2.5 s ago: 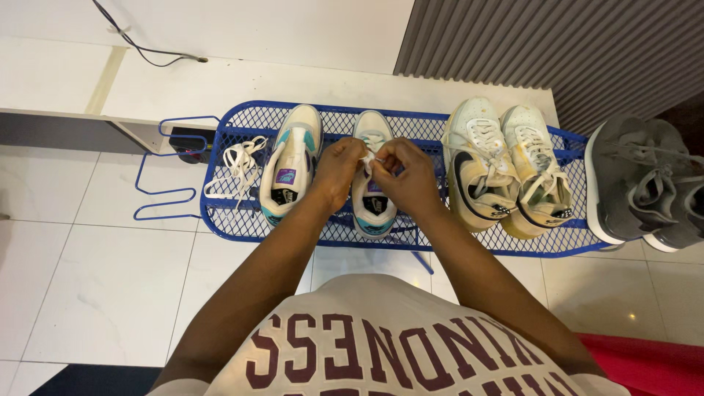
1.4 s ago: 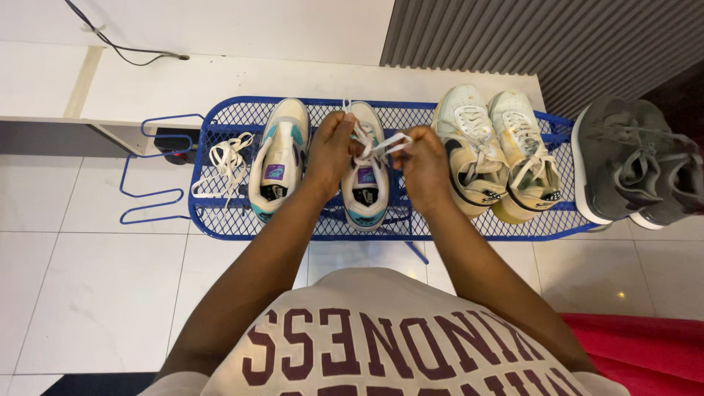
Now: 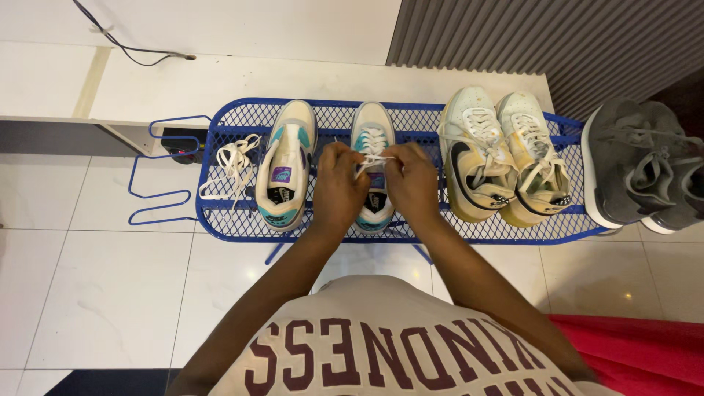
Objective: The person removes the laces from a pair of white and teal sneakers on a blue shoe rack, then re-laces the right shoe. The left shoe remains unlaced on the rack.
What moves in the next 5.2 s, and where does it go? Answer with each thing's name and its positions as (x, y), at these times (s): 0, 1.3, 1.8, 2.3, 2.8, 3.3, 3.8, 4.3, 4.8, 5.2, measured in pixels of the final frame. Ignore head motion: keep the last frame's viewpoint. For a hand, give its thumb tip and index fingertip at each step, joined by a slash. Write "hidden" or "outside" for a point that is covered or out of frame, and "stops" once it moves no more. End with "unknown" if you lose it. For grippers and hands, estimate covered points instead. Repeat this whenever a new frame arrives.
left hand: (362, 174)/(357, 155) (360, 187)/(346, 148) (354, 179)/(340, 156) (350, 175)/(343, 157) (348, 174)/(343, 157) (368, 154)/(372, 147) (331, 132)/(333, 126) (352, 127)/(362, 118) (349, 139)/(357, 123) (318, 111)/(322, 103)
right hand: (392, 159)/(390, 155) (371, 175)/(372, 166) (381, 178)/(384, 168) (396, 181)/(391, 184) (375, 207)/(375, 202) (377, 174)/(383, 163) stops

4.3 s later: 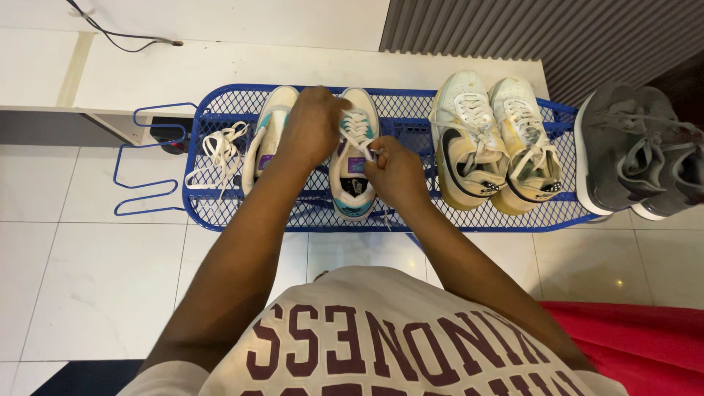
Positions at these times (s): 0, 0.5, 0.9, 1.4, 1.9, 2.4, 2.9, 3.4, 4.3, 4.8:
left hand: (340, 113)/(350, 104) (337, 126)/(345, 109) (305, 96)/(309, 88) (325, 104)/(324, 103) (354, 132)/(361, 130) (356, 143)/(356, 147) (327, 113)/(330, 100) (346, 143)/(345, 128) (342, 147)/(336, 138) (342, 147)/(338, 142)
right hand: (368, 166)/(373, 151) (369, 164)/(374, 150) (369, 165)/(375, 150) (371, 164)/(376, 148) (374, 163)/(380, 142) (374, 162)/(378, 137) (373, 162)/(375, 139) (370, 146)/(373, 134) (365, 143)/(368, 141) (354, 147)/(355, 145)

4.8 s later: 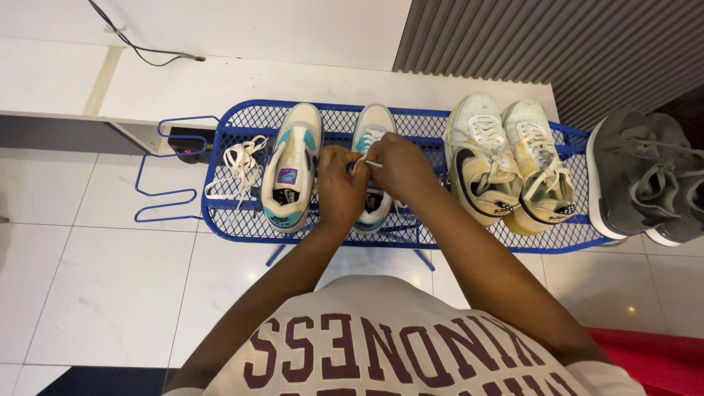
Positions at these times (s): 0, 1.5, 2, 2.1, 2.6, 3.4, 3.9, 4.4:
white and teal sneaker: (372, 165) (372, 165) (372, 165) (372, 165) (372, 165) (382, 160) (387, 162) (414, 136)
white shoelace: (366, 154) (381, 151) (388, 157) (386, 154) (387, 152) (389, 141) (400, 145) (420, 131)
left hand: (361, 164)/(357, 159) (370, 158)/(373, 153) (378, 166)/(386, 154) (374, 161)/(374, 159) (371, 153)/(373, 154) (367, 145)/(384, 123) (366, 126)/(362, 132) (377, 152)/(380, 134)
right hand: (372, 164)/(373, 163) (387, 169)/(396, 150) (386, 168)/(390, 153) (386, 166)/(390, 156) (386, 168)/(392, 159) (400, 162)/(401, 148) (410, 166)/(411, 153) (407, 154)/(415, 142)

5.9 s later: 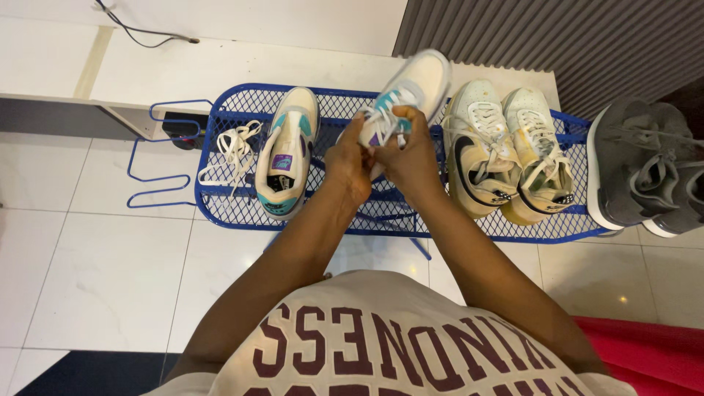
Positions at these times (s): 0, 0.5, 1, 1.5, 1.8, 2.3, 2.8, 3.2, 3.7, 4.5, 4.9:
white and teal sneaker: (396, 112) (389, 96) (392, 83) (396, 97) (389, 86) (377, 79) (372, 75) (382, 80) (382, 83) (374, 82) (387, 89)
white shoelace: (385, 117) (393, 103) (397, 85) (400, 95) (391, 96) (383, 101) (378, 96) (382, 93) (389, 92) (379, 96) (382, 104)
left hand: (360, 114)/(372, 125) (357, 98)/(378, 97) (360, 104)/(385, 100) (370, 122)/(391, 118) (361, 114)/(380, 119) (350, 116)/(366, 108) (348, 108)/(375, 108) (357, 105)/(383, 122) (360, 116)/(384, 115) (357, 120)/(365, 109) (358, 121)/(366, 110)
right hand: (375, 150)/(393, 130) (391, 200)/(391, 197) (379, 158)/(381, 156) (390, 120)/(395, 115) (381, 130)/(385, 118) (411, 142)/(411, 123) (425, 137)/(416, 115) (374, 136)/(376, 130) (385, 133)/(395, 138) (388, 138)/(398, 141) (374, 174)/(386, 174)

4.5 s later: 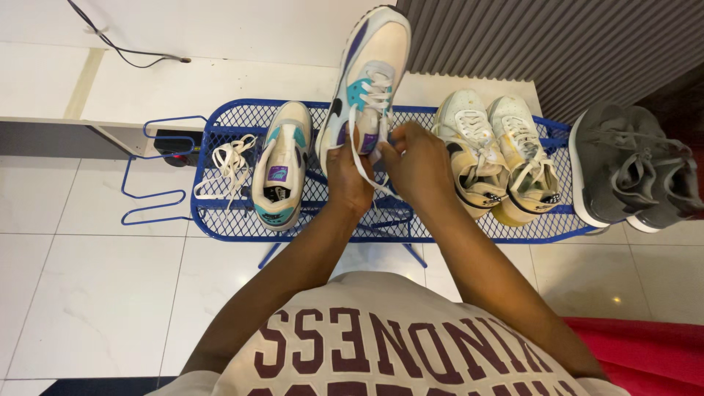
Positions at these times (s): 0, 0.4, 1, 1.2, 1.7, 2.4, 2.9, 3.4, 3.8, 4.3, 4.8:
white and teal sneaker: (366, 93) (379, 100) (388, 98) (380, 96) (386, 102) (380, 104) (387, 109) (365, 109) (377, 110) (377, 106) (369, 105)
white shoelace: (372, 107) (375, 114) (388, 116) (383, 103) (380, 112) (375, 122) (385, 127) (370, 124) (378, 122) (379, 114) (375, 117)
left hand: (351, 130)/(358, 119) (352, 131)/(360, 120) (363, 132)/(372, 121) (372, 130)/(374, 125) (360, 126)/(374, 123) (343, 126)/(361, 121) (359, 129)/(370, 127) (341, 130)/(357, 123) (350, 132)/(362, 125) (351, 130)/(364, 125) (343, 124)/(364, 119)
right hand: (382, 146)/(392, 148) (371, 180)/(382, 180) (430, 104)/(425, 109) (388, 131)/(385, 136) (385, 120)/(386, 111) (398, 162)/(396, 162) (382, 135)/(392, 124) (393, 156)/(401, 160) (387, 164)/(392, 162) (367, 138)/(376, 135) (382, 127)/(392, 133)

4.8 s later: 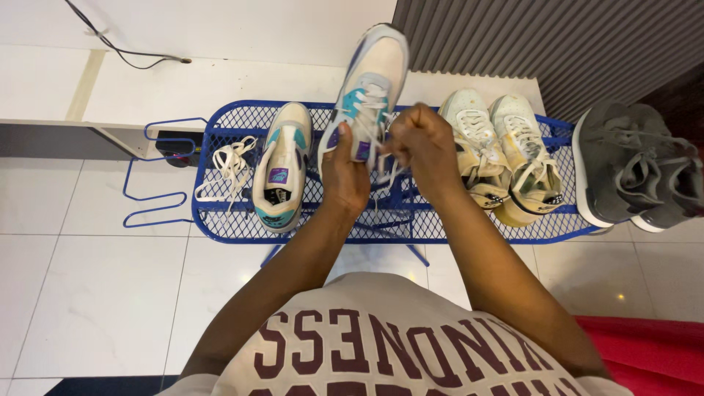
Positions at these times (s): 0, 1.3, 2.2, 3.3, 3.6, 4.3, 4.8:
white and teal sneaker: (365, 106) (377, 107) (377, 106) (375, 104) (378, 103) (380, 108) (377, 102)
left hand: (340, 126)/(360, 120) (341, 130)/(367, 128) (352, 137)/(366, 133) (347, 134)/(376, 133) (355, 131)/(368, 126) (357, 139)/(372, 136) (369, 138)/(375, 130)
right hand: (378, 129)/(389, 135) (385, 156)/(390, 158) (365, 140)/(372, 138) (351, 172)/(351, 165) (378, 143)/(377, 129) (385, 126)/(385, 120) (383, 105)/(383, 115)

